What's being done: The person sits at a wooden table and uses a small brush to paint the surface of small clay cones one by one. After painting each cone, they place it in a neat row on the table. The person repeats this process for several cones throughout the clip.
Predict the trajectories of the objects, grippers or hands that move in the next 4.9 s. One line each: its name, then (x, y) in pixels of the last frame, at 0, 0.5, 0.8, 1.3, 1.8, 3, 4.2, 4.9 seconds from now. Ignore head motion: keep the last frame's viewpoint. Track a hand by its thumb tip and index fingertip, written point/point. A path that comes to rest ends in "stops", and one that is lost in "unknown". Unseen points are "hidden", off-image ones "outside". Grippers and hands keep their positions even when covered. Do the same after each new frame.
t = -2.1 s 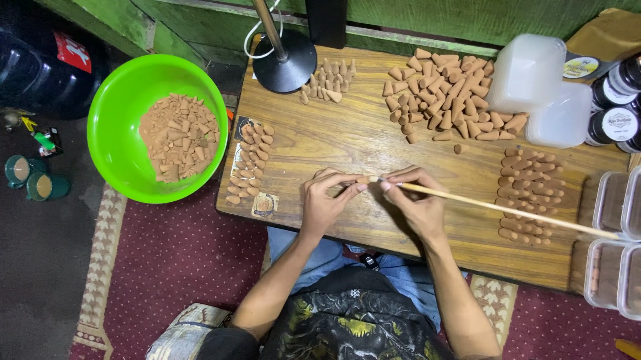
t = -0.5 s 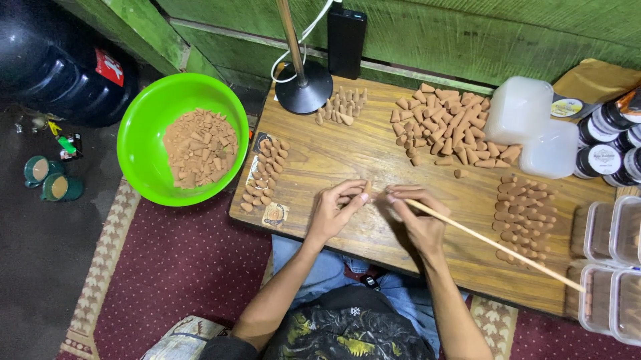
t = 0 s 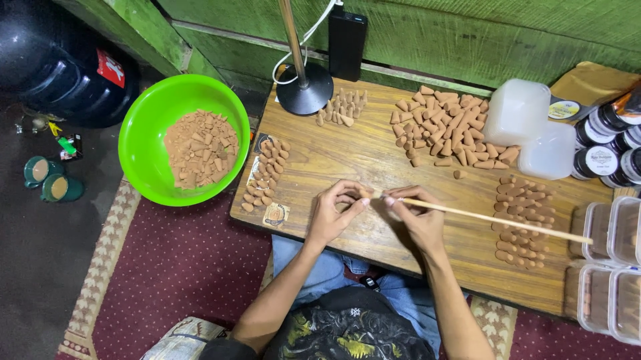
long wooden paintbrush: (483, 217) (476, 199) (481, 196) (491, 208) (475, 198) (466, 196) (391, 190) (388, 190)
small clay cone: (365, 193) (369, 198) (368, 202) (369, 204) (365, 202) (368, 200) (354, 200) (358, 205)
left hand: (367, 201)/(364, 189) (364, 201)/(369, 196) (367, 208)/(369, 203) (366, 210)/(365, 205) (365, 208)/(362, 202) (362, 206)/(361, 198) (349, 197)/(349, 198) (354, 207)/(358, 194)
right hand: (386, 202)/(392, 199) (387, 199)/(395, 194) (385, 199)/(394, 194) (388, 195)/(396, 191) (388, 197)/(396, 194) (395, 196)/(402, 190) (404, 248)/(404, 230) (364, 215)/(363, 206)

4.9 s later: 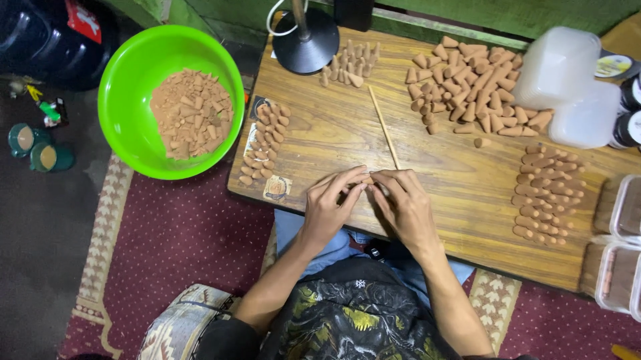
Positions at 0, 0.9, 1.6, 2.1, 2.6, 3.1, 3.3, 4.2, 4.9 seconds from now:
small clay cone: (368, 180) (248, 189) (252, 185) hidden hidden hidden hidden hidden hidden
left hand: (363, 182)/(368, 168) (236, 193)/(226, 189) (238, 186)/(233, 181) (263, 190)/(263, 190) (394, 163)/(398, 159) (463, 151)/(463, 142) (465, 148)/(467, 133) (436, 143)/(438, 115) (438, 140)/(437, 117)
right hand: (373, 190)/(373, 179) (255, 193)/(256, 185) (263, 193)/(270, 190) (280, 178)/(288, 174) (444, 165)/(450, 169) (504, 154)/(509, 144) (501, 147)/(503, 139) (475, 142)/(483, 132) (447, 149)/(450, 142)

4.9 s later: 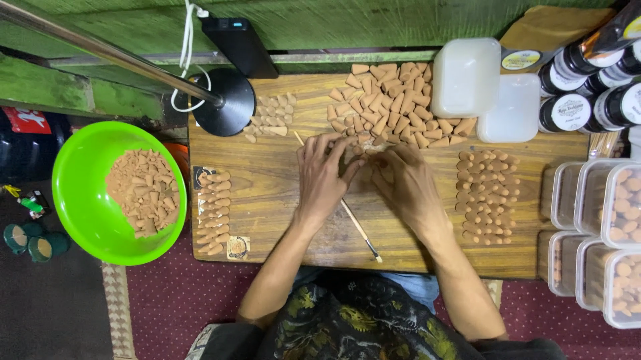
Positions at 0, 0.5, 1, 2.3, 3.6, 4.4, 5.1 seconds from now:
left hand: (362, 164)/(355, 143) (371, 172)/(366, 150) (367, 169)/(366, 151) (366, 147)/(371, 132) (376, 121)/(370, 99) (380, 118)/(382, 105) (352, 129)/(349, 117)
right hand: (373, 171)/(374, 162) (426, 181)/(429, 160) (408, 166)/(413, 157) (401, 150)/(401, 144) (394, 116)/(407, 93) (396, 118)/(399, 106) (392, 126)/(389, 117)

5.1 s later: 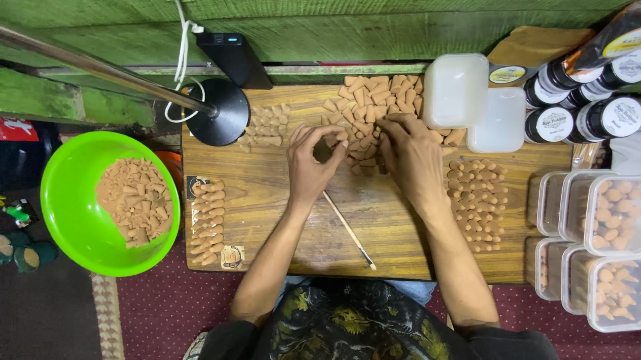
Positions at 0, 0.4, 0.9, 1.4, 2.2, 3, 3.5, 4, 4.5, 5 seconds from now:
long wooden paintbrush: (334, 206) (334, 206) (334, 206) (334, 206) (334, 206) (334, 206) (334, 205) (348, 208) (418, 212) (423, 226)
small clay cone: hidden hidden hidden hidden hidden (387, 195) (324, 235) (302, 243) (296, 251) (301, 245)
small clay cone: (342, 135) (328, 148) (341, 165) hidden hidden hidden hidden hidden hidden hidden
left hand: (345, 141)/(342, 130) (329, 156)/(327, 146) (339, 175)/(340, 165) (347, 183)/(341, 159) (414, 158)/(406, 144) (381, 203)/(384, 194) (328, 242)/(324, 225) (298, 243)/(300, 230) (300, 257)/(292, 240) (306, 253)/(298, 239)
right hand: (384, 137)/(380, 129) (385, 127)/(387, 124) (430, 166)/(432, 163) (416, 174)/(424, 164) (442, 162)/(445, 151) (388, 206)/(407, 183) (354, 247)/(349, 228) (379, 254)/(365, 245) (334, 240)/(344, 230) (334, 228)/(343, 223)

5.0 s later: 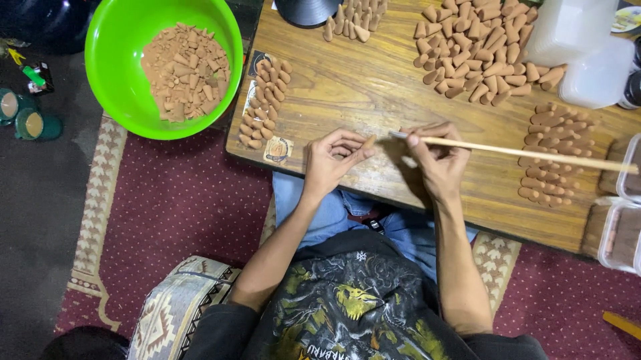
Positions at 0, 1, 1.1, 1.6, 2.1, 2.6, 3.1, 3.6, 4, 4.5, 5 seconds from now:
long wooden paintbrush: (509, 151) (525, 151) (513, 135) (510, 141) (501, 134) (492, 126) (492, 127) (496, 129) (509, 104) (508, 94) (503, 103)
small clay cone: (369, 143) (378, 141) (376, 141) (371, 139) (368, 138) (367, 137) (364, 139) (364, 131) (373, 129) (369, 136) (370, 138)
left hand: (374, 151)/(366, 138) (375, 142)/(381, 133) (376, 143)/(378, 133) (375, 143)/(373, 133) (369, 141)/(360, 117) (368, 141)/(361, 127) (369, 143)/(359, 133) (366, 137)/(358, 127) (369, 135)/(370, 104) (370, 139)/(364, 106) (375, 143)/(372, 136)
right hand: (407, 136)/(417, 134) (416, 129)/(423, 126) (402, 143)/(411, 137) (397, 140)/(406, 136) (398, 122)/(405, 120) (405, 125)/(412, 124) (399, 135)/(408, 132) (411, 123)/(419, 122) (400, 123)/(408, 119) (400, 123)/(403, 117) (411, 121)/(412, 117)

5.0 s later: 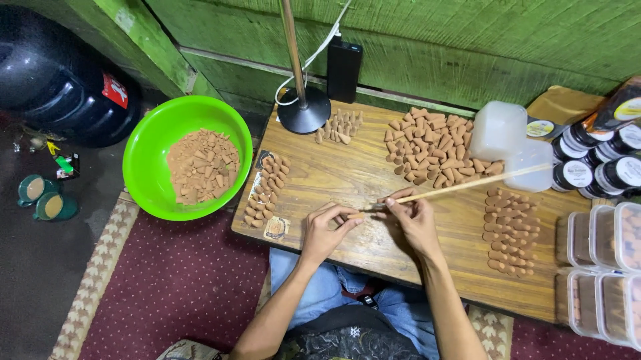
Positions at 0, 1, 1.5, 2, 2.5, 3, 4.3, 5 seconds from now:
long wooden paintbrush: (459, 187) (474, 207) (467, 202) (463, 201) (460, 196) (459, 201) (454, 195) (460, 199)
right hand: (389, 201)/(389, 198) (396, 203)/(399, 201) (393, 206)/(395, 202) (402, 206)/(401, 204) (401, 204)/(397, 205) (395, 208)/(391, 209) stops

